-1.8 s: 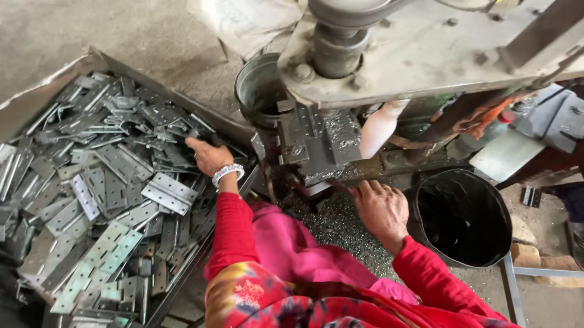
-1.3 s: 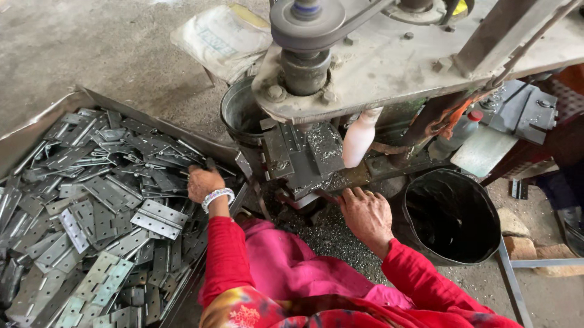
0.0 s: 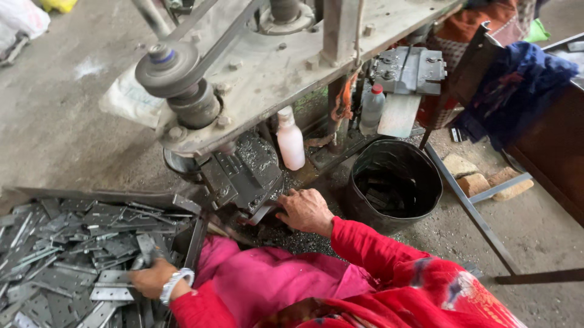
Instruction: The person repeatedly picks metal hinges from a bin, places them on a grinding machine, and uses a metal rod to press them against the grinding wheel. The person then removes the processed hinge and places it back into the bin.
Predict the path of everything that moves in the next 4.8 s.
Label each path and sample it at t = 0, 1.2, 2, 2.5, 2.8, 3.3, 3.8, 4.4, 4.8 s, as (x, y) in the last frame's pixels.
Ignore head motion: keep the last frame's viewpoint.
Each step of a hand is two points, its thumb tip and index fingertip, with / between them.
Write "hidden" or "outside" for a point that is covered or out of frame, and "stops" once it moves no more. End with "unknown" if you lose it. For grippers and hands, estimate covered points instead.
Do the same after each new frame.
steel hinge with holes: (148, 251) (177, 249) (264, 221) (270, 225) (312, 246) (331, 246) (274, 231) (239, 183) (232, 171)
bent metal lever rod: (271, 206) (282, 202) (285, 204) (287, 205) (295, 206) (302, 204) (293, 206) (299, 215) (304, 214)
left hand: (154, 250)/(139, 269) (178, 250)/(170, 255) (261, 234)/(254, 219) (256, 234)/(259, 223) (307, 254)/(310, 245) (321, 244)/(325, 238) (271, 237)/(274, 226) (263, 195)/(244, 187) (249, 190)/(237, 183)
right hand: (279, 218)/(286, 203) (280, 209)/(288, 200) (275, 209)/(276, 196) (294, 204)/(298, 195) (302, 198)/(312, 196) (309, 195)/(320, 195) (303, 213)/(314, 210) (303, 226)/(316, 214) (304, 225)/(319, 220)

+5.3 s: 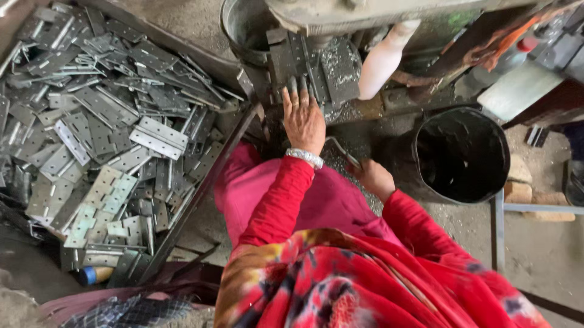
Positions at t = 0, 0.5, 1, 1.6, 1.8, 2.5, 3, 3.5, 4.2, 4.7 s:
steel hinge with holes: (304, 77) (296, 68) (296, 66) (309, 92) (323, 112) (305, 97) (302, 95) (301, 79) (295, 71) (289, 108)
bent metal lever rod: (349, 159) (349, 156) (349, 153) (344, 141) (343, 145) (344, 144) (350, 170) (350, 169) (344, 155) (353, 153)
left hand: (318, 105)/(308, 96) (310, 97)/(303, 88) (309, 90)/(303, 71) (313, 115)/(308, 97) (316, 119)/(314, 108) (324, 113)/(304, 105) (319, 110)/(300, 98) (317, 103)/(304, 92) (309, 95)/(301, 85) (301, 123)/(299, 115)
right hand: (344, 165)/(358, 171) (348, 165)/(361, 167) (347, 162)/(362, 164) (351, 142)/(365, 137) (349, 137)/(360, 136) (342, 150)/(354, 139) (346, 177)/(360, 175) (344, 176)/(358, 181) (344, 170)/(361, 170) (359, 166)/(371, 156)

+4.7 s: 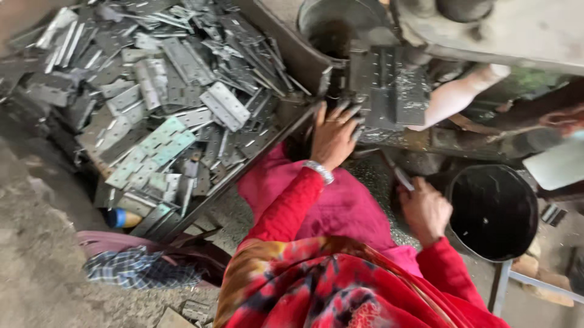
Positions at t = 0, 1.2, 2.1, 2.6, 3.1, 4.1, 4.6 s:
steel hinge with holes: (351, 111) (348, 141) (408, 146) (406, 146) (368, 131) (375, 142) (374, 145)
bent metal lever rod: (398, 172) (407, 156) hidden hidden hidden (422, 145) (422, 145)
left hand: (359, 129)/(360, 121) (347, 123)/(338, 119) (420, 149)/(411, 145) (418, 149)/(408, 145) (344, 133)/(354, 139) (382, 154)/(378, 145) (377, 155)/(375, 155)
right hand: (401, 187)/(415, 180) (399, 163)/(424, 136) (419, 159)/(418, 136) (416, 160)/(413, 137) (378, 152)/(391, 121) (386, 178)/(383, 138) (383, 170)/(381, 139)

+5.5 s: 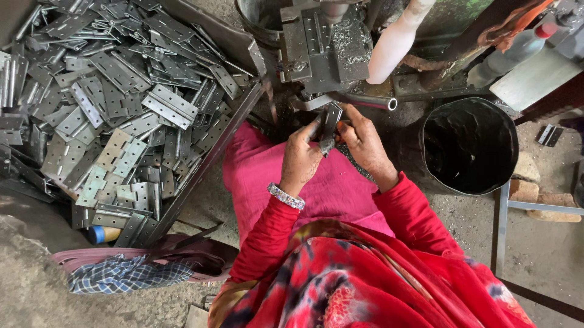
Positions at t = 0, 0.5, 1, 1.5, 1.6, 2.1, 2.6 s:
steel hinge with holes: (329, 126) (329, 129) (333, 130) (328, 135) (326, 134) (331, 136) (332, 141)
left hand: (333, 138)/(328, 117) (332, 139)/(324, 119) (326, 142)/(318, 126) (321, 135)/(321, 131) (319, 133)/(319, 128) (324, 141)/(318, 131) (325, 147)/(319, 136)
right hand: (342, 123)/(334, 103) (344, 128)/(343, 121) (333, 127)/(336, 120) (344, 127)/(337, 119) (339, 125)/(331, 120) (339, 141)/(330, 129) (344, 147)/(331, 131)

